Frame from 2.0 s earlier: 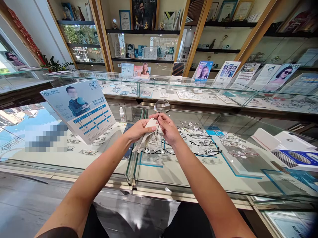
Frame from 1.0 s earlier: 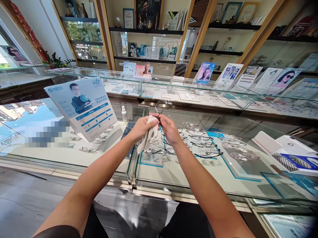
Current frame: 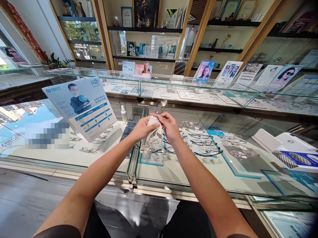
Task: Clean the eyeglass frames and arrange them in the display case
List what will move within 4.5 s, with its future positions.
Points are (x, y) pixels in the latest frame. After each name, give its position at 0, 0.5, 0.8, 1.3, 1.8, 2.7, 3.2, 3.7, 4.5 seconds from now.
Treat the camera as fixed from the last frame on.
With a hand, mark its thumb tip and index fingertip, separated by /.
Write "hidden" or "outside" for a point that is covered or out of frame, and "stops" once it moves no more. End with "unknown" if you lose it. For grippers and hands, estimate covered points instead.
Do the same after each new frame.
thin metal-rimmed eyeglasses: (160, 112) (160, 112) (161, 114) (153, 117) (151, 115) (149, 118) (148, 118) (147, 118) (153, 117)
beige cleaning cloth: (154, 132) (153, 135) (150, 133) (144, 133) (144, 130) (143, 125) (142, 128) (143, 123) (142, 116)
left hand: (162, 124)/(160, 121) (158, 118)/(158, 124) (153, 113)/(155, 121) (148, 108)/(149, 118) (153, 116)/(151, 116) (155, 116)/(149, 115) (148, 111)/(149, 116) (152, 112)/(148, 115) (150, 117)/(149, 109)
right hand: (158, 115)/(160, 120) (158, 115)/(159, 118) (162, 112)/(163, 116) (154, 118)/(155, 123) (154, 120)/(153, 124) (150, 124)/(151, 127) (151, 122)/(152, 126) (149, 123)/(150, 127) (159, 119)/(161, 124)

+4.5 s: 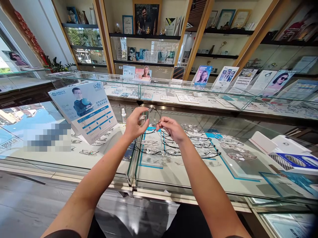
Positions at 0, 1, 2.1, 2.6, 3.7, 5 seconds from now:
thin metal-rimmed eyeglasses: (153, 120) (161, 116) (171, 78) stops
beige cleaning cloth: (142, 119) (142, 118) (134, 89) (131, 87) (135, 88) (137, 91)
left hand: (150, 120)/(149, 112) (159, 123)/(152, 106) (158, 89)/(142, 66) (157, 87)/(141, 65) (157, 87)/(144, 70) (158, 89)/(146, 71)
right hand: (159, 122)/(161, 126) (175, 114)/(169, 114) (176, 91)/(189, 71) (176, 92)/(193, 68) (182, 90)/(197, 63) (185, 90)/(198, 61)

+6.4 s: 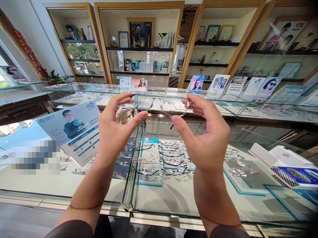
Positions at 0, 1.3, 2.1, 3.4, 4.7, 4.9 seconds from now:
thin metal-rimmed eyeglasses: (159, 104) (157, 102) (158, 105) (160, 108) (153, 118) (151, 115)
beige cleaning cloth: (124, 116) (125, 118) (125, 118) (123, 118) (132, 124) (132, 122)
left hand: (147, 113)/(134, 95) (147, 114)/(125, 90) (148, 114)/(126, 90) (153, 121)/(127, 91) (158, 134)/(147, 101) (157, 130)/(146, 97)
right hand: (174, 117)/(184, 95) (191, 109)/(186, 92) (194, 107)/(188, 96) (193, 107)/(186, 105) (161, 125)/(161, 129) (161, 123)/(159, 126)

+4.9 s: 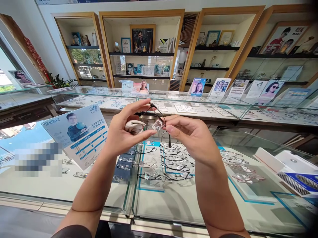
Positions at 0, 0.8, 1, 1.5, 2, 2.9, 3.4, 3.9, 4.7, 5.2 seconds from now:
thin metal-rimmed eyeglasses: (155, 120) (156, 110) (154, 108) (155, 144) (150, 154) (149, 157) stops
black-framed eyeglasses: (148, 151) (148, 151) (148, 151) hidden hidden hidden (149, 148) (152, 143) (162, 121) (159, 118)
beige cleaning cloth: (135, 126) (142, 130) (140, 126) (150, 138) hidden hidden hidden (148, 138) (141, 140) (140, 137)
left hand: (160, 134)/(149, 101) (163, 124)/(163, 121) (160, 122)/(159, 122) (150, 142)/(148, 145) (147, 157)/(147, 151) (144, 156)/(145, 154) (147, 147)/(145, 144) (150, 143)/(148, 141) (162, 123)/(155, 127) (158, 120)/(152, 124)
right hand: (163, 127)/(162, 130) (164, 120)/(159, 118) (160, 125)/(153, 119) (167, 131)/(171, 139) (162, 134)/(170, 141) (165, 137)/(164, 139) (168, 139)/(163, 140) (167, 142)/(172, 144) (161, 129)/(166, 130) (178, 118)/(177, 121)

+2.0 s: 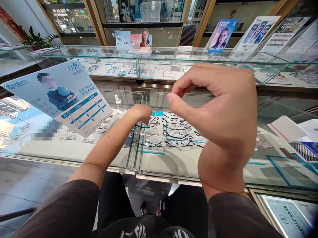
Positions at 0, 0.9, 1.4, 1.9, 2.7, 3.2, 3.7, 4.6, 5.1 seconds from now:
black-framed eyeglasses: hidden hidden (151, 117) (154, 112) (164, 64) (160, 61) (165, 63) (149, 56) (160, 61)
beige cleaning cloth: hidden hidden hidden (149, 106) (129, 103) (129, 99) (134, 99) (129, 96) (134, 104)
left hand: (148, 127)/(148, 121) (145, 126)/(145, 123) (148, 116)/(146, 113) (151, 112)/(149, 110) (166, 74)/(154, 86) (158, 70)/(150, 82) (169, 71)/(157, 83) (153, 59)/(147, 71) (165, 69)/(155, 79)
right hand: (165, 95)/(176, 105) (169, 100)/(167, 102) (174, 103)/(166, 104) (171, 105)/(179, 108) (163, 86)/(172, 88) (193, 66)/(191, 73) (178, 66)/(194, 48) (188, 92)/(168, 77) (160, 92)/(158, 76)

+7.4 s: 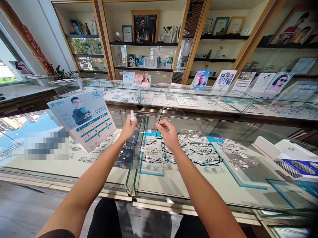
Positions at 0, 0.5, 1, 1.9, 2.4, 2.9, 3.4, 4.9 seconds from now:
black-framed eyeglasses: (160, 123) (153, 128) (149, 129) (155, 125) stops
beige cleaning cloth: hidden (118, 139) (118, 139) (118, 139) (118, 139) (118, 139) hidden (128, 136)
small white spray bottle: (133, 119) (138, 127) (141, 128) (143, 130) (144, 131) (140, 127) (127, 120) hidden
left hand: (137, 118)/(136, 119) (133, 113)/(142, 129) (142, 120)/(143, 129) (149, 127)/(146, 132) (150, 129)/(147, 134) (145, 124)/(143, 129) (130, 124)/(129, 122) (134, 121)/(131, 121)
right hand: (156, 124)/(156, 127) (150, 129)/(150, 132) (147, 132)/(149, 136) (153, 127)/(154, 131) stops

